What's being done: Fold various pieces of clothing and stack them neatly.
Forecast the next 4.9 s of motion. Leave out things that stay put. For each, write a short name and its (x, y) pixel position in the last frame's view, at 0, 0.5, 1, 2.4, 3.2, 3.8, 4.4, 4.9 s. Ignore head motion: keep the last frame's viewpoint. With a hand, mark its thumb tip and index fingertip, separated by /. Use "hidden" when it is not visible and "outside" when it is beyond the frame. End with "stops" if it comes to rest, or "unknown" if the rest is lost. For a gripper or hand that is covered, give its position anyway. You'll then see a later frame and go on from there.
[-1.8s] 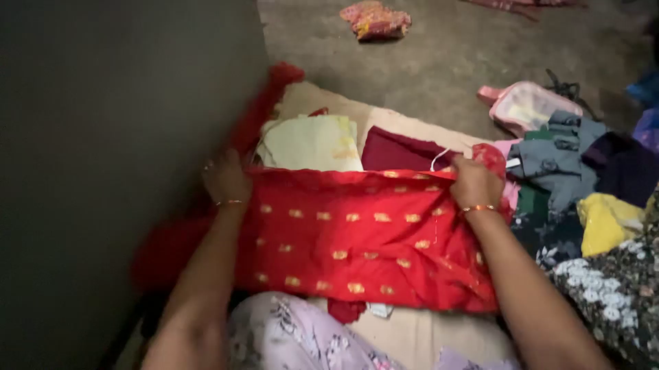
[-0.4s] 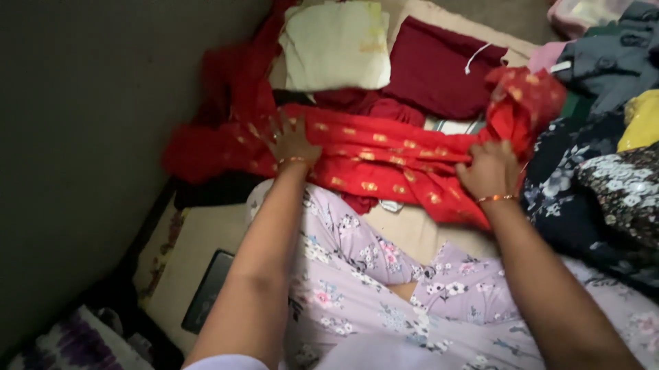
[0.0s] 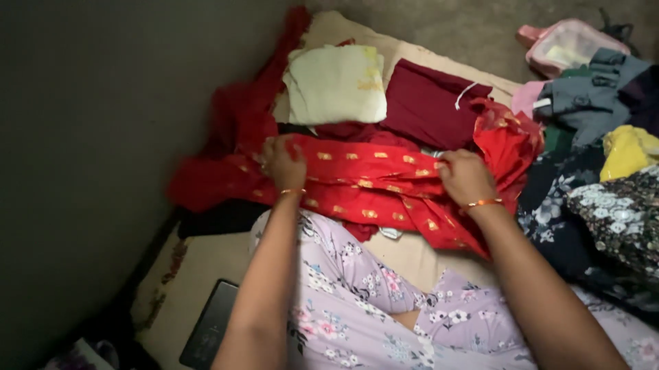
red garment with gold motifs: (366, 185) (366, 177) (356, 182) (366, 187) (365, 178) (360, 184) (364, 186) (363, 198)
left hand: (295, 147)/(288, 137) (240, 194)/(246, 196) (203, 189)/(178, 200) (240, 176)/(237, 170) (272, 190)/(262, 150) (233, 180)/(221, 172) (241, 189)/(236, 149) (219, 194)/(205, 178)
right hand: (440, 166)/(443, 159) (366, 194)/(365, 180) (335, 183)/(333, 169) (375, 114)/(357, 109) (390, 130)/(407, 103) (407, 151)/(399, 129) (407, 115)/(404, 93) (438, 121)/(411, 124)

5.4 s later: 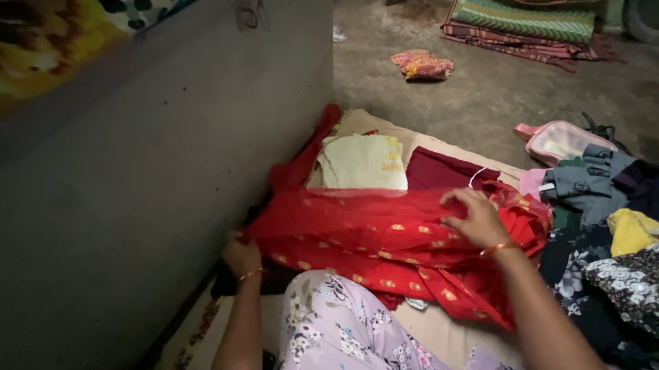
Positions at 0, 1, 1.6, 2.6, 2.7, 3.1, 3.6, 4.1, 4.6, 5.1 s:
red garment with gold motifs: (386, 242) (403, 238) (383, 235) (386, 243) (383, 245) (385, 245) (384, 242) (384, 238) stops
left hand: (247, 243)/(241, 235) (395, 250)/(396, 214) (406, 223)/(408, 213) (299, 174)/(287, 159) (305, 175)/(290, 164) (308, 180)/(299, 172) (314, 198)/(326, 187) (320, 199)/(331, 191) (308, 197)/(316, 185) (332, 221)/(336, 214)
right hand: (446, 220)/(449, 202) (471, 263)/(470, 246) (522, 236)/(523, 228) (403, 259)/(405, 243) (409, 252)/(408, 235) (433, 229)/(431, 219) (365, 195)/(344, 169) (351, 195)/(335, 173) (372, 206)/(370, 186) (461, 208)/(454, 196)

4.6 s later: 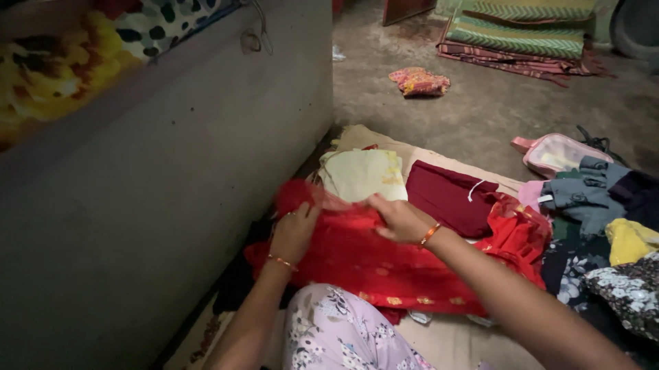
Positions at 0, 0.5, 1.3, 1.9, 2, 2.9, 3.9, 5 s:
red garment with gold motifs: (386, 262) (389, 260) (385, 264) (385, 271) (381, 267) (400, 259) (349, 227) (359, 101)
left hand: (308, 220)/(315, 208) (332, 246)/(336, 238) (290, 252)/(289, 231) (317, 242)/(311, 228) (297, 242)/(289, 230) (294, 258)/(255, 274) (245, 178)/(208, 171) (233, 59)/(174, 43)
right hand: (374, 230)/(372, 209) (465, 234)/(458, 221) (480, 296)/(497, 269) (483, 253)/(485, 238) (435, 260)/(438, 235) (331, 276)/(332, 246) (399, 273)/(406, 243) (498, 166)/(482, 140)

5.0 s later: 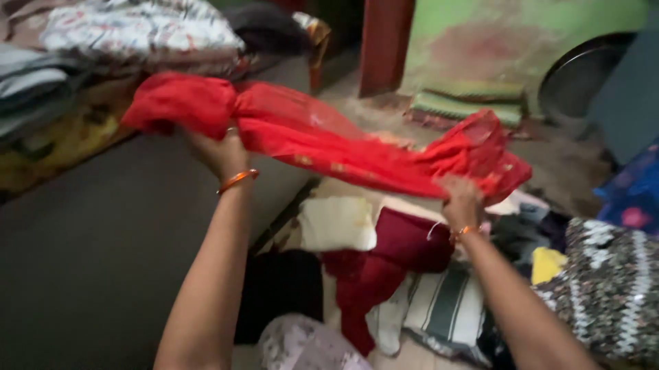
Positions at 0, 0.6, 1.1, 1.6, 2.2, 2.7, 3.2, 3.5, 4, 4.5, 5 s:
red garment with gold motifs: (329, 149) (354, 244) (372, 240) (375, 249) (383, 214) (360, 167) (382, 176) (406, 155) (374, 266) (378, 270) (370, 270)
left hand: (229, 119)/(185, 108) (331, 180)/(335, 164) (383, 246)/(386, 228) (335, 266)/(315, 277) (331, 177)/(326, 171) (354, 80)/(343, 77) (371, 83)/(366, 85) (364, 128)/(364, 125) (306, 265)/(290, 260) (310, 277)/(306, 251) (310, 274)/(303, 254)
right hand: (450, 200)/(435, 179) (415, 259)/(418, 238) (412, 244)/(422, 237) (412, 239)/(427, 221) (443, 226)/(439, 217) (416, 177)/(435, 153) (419, 177)/(419, 172) (467, 180)/(462, 173) (417, 302)/(408, 281) (409, 233)/(396, 219) (398, 226)/(386, 212)

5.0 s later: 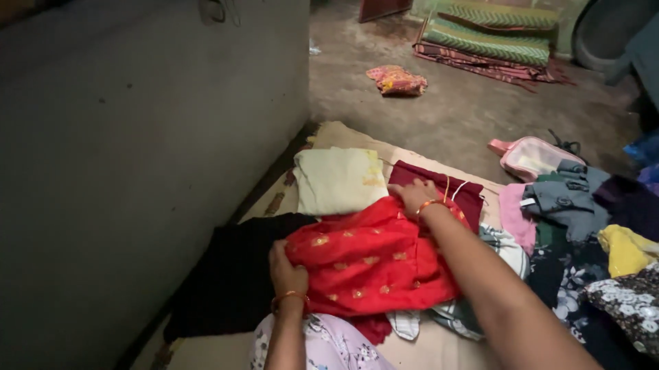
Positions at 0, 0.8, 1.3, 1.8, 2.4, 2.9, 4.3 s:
red garment with gold motifs: (371, 259) (371, 264) (374, 264) (374, 262) (406, 256) (442, 239) (428, 288)
left hand: (297, 264)/(289, 241) (295, 246)/(277, 237) (298, 251)/(277, 235) (285, 251)/(269, 248) (337, 230)/(314, 218) (362, 265)/(363, 229) (392, 282)/(376, 278)
right hand: (404, 206)/(389, 189) (439, 231)/(445, 232) (404, 220)/(402, 212) (405, 245)/(401, 227) (363, 325)/(382, 247) (478, 247)/(464, 236) (418, 288)/(425, 264)

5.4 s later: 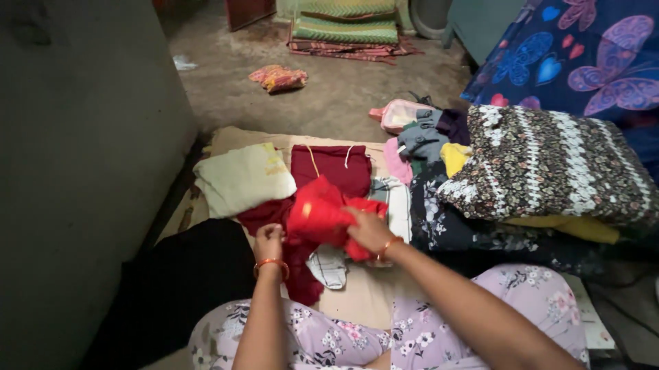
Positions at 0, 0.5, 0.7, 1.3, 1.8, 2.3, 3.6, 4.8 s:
red garment with gold motifs: (332, 218) (368, 126) (441, 82) (598, 99) (551, 142) (560, 125) (550, 145) hidden
left hand: (282, 227)/(279, 227) (296, 201)/(292, 198) (321, 159)/(320, 158) (435, 115)/(429, 113) (483, 110)/(460, 106) (489, 108)/(508, 71) (359, 146)/(365, 133) (251, 124)/(246, 116)
right hand: (352, 229)/(343, 207) (419, 125)/(408, 124) (504, 84)/(485, 83) (562, 103)/(602, 54) (571, 101)/(612, 74) (596, 90)/(622, 86) (495, 101)/(512, 79) (290, 134)/(287, 121)

